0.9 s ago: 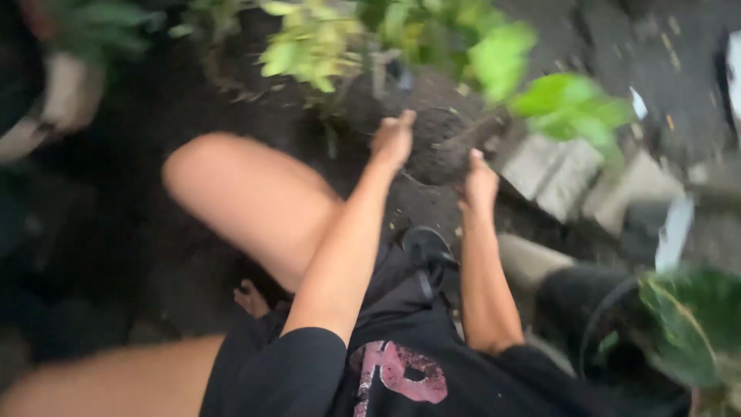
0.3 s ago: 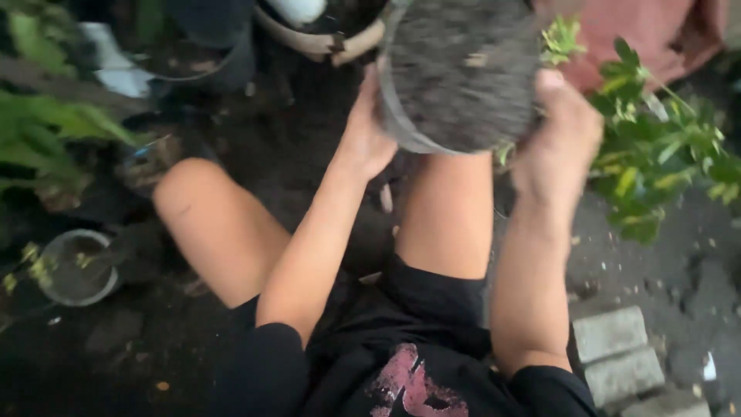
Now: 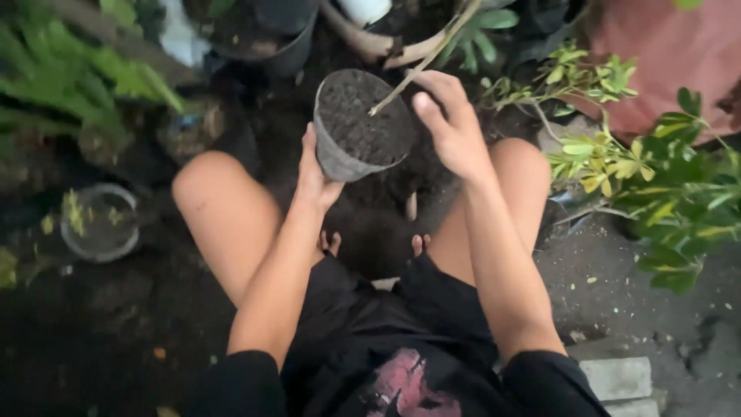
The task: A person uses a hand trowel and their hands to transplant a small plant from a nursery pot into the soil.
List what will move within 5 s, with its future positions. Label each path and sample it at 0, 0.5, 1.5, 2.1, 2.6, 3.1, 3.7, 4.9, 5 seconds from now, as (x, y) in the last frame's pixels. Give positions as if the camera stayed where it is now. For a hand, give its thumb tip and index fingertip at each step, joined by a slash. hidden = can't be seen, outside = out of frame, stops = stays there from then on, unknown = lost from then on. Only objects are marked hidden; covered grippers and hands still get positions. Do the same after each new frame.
gray plastic nursery pot: (361, 127) (353, 133) (343, 130) (345, 135) (345, 139) (350, 137) (380, 156) (233, 34) (251, 23)
small plant with bright green leaves: (426, 60) (427, 70) (435, 77) (434, 88) (432, 99) (449, 89) (442, 95) (472, 92) (472, 80)
left hand: (316, 123)/(341, 114) (326, 141)/(322, 146) (356, 146)/(316, 123) unknown
right hand: (417, 102)/(414, 79) (398, 98)/(390, 104) (405, 115)/(404, 115) (348, 161)/(347, 160) (419, 112)/(417, 112) (424, 126)/(424, 121) (418, 132)/(424, 125) (431, 132)/(428, 132) (432, 127)/(432, 124)

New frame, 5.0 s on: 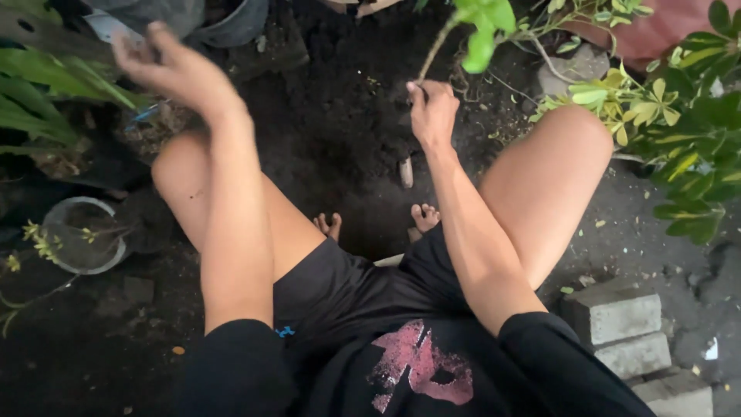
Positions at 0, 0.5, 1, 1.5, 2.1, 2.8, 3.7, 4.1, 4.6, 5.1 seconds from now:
small plant with bright green leaves: (452, 28) (386, 58) (330, 57) (326, 60) (339, 75) (327, 89) (346, 92) (343, 106) (348, 124) (316, 75)
hand trowel with wooden handle: (406, 167) (406, 167) (408, 155) (392, 146) (426, 115) (398, 133) (404, 92) (395, 131) (394, 145) (413, 78)
left hand: (156, 32)/(120, 33) (365, 86)/(368, 82) (348, 87)/(344, 82) (344, 88)/(340, 85) (347, 100)/(338, 93) (341, 99)/(338, 91) (359, 104)/(340, 97) (356, 110)/(339, 97) (355, 113)/(342, 101) (337, 99)/(336, 92)
right hand: (413, 90)/(413, 86) (382, 104)/(384, 84) (407, 154)/(413, 162) (394, 142)/(386, 157) (428, 137)/(445, 135) (408, 162)/(416, 151) (421, 127)/(408, 130) (415, 140)/(417, 154) (408, 152)/(412, 164) (427, 113)/(420, 126)

